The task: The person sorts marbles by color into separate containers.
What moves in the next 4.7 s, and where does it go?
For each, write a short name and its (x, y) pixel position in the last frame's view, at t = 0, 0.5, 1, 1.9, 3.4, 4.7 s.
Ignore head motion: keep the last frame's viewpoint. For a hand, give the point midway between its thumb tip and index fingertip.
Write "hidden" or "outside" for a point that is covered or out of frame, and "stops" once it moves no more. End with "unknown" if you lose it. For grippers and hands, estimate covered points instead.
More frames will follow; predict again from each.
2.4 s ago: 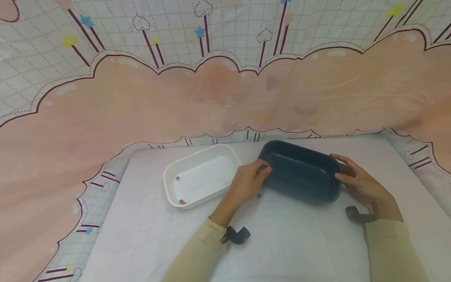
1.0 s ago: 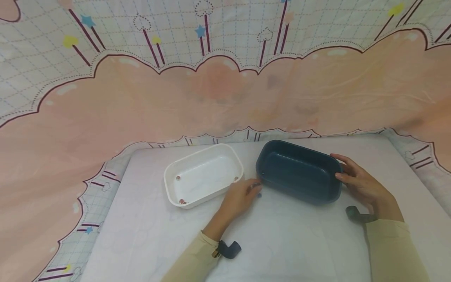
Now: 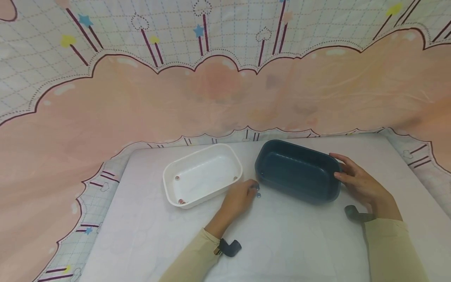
left hand: (252, 187) (253, 189) (253, 189) (254, 189) (261, 170) (264, 163)

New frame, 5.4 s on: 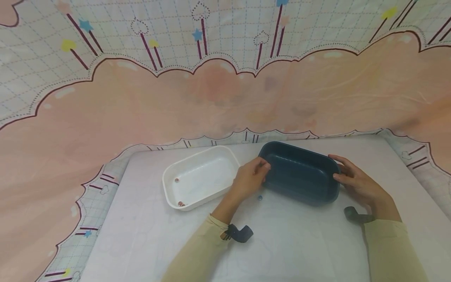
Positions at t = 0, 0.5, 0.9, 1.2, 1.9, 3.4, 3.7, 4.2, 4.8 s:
left hand: (264, 166) (265, 164) (263, 165) (259, 171) (256, 182) (248, 188) (248, 190) stops

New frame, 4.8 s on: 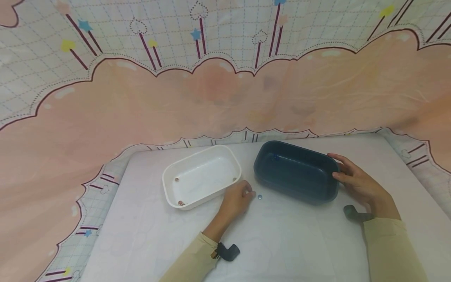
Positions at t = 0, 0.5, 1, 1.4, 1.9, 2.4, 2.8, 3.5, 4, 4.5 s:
blue glass marble: (247, 190) (249, 189) (249, 185) (251, 181) (253, 176) (257, 170) (260, 166) (264, 161) (264, 161) hidden
left hand: (249, 191) (251, 189) (252, 186) (255, 183) (257, 177) (261, 170) (265, 166) (267, 162) stops

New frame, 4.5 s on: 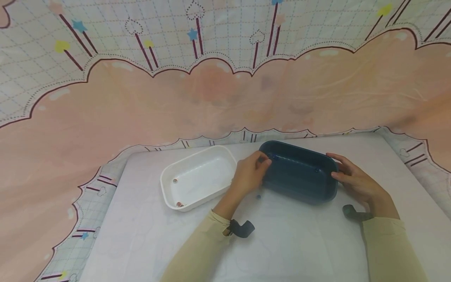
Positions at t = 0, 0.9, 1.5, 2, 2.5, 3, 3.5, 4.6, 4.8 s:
left hand: (265, 160) (260, 170) (257, 185) (256, 193) stops

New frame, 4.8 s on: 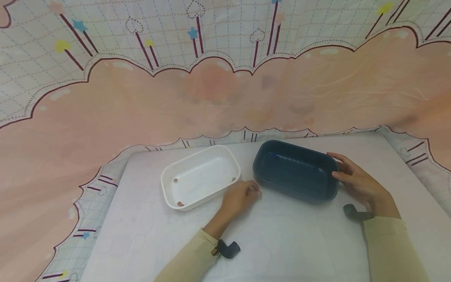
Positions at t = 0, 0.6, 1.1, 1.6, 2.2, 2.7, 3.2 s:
left hand: (255, 192) (257, 188) (258, 181) (260, 171) (264, 165) stops

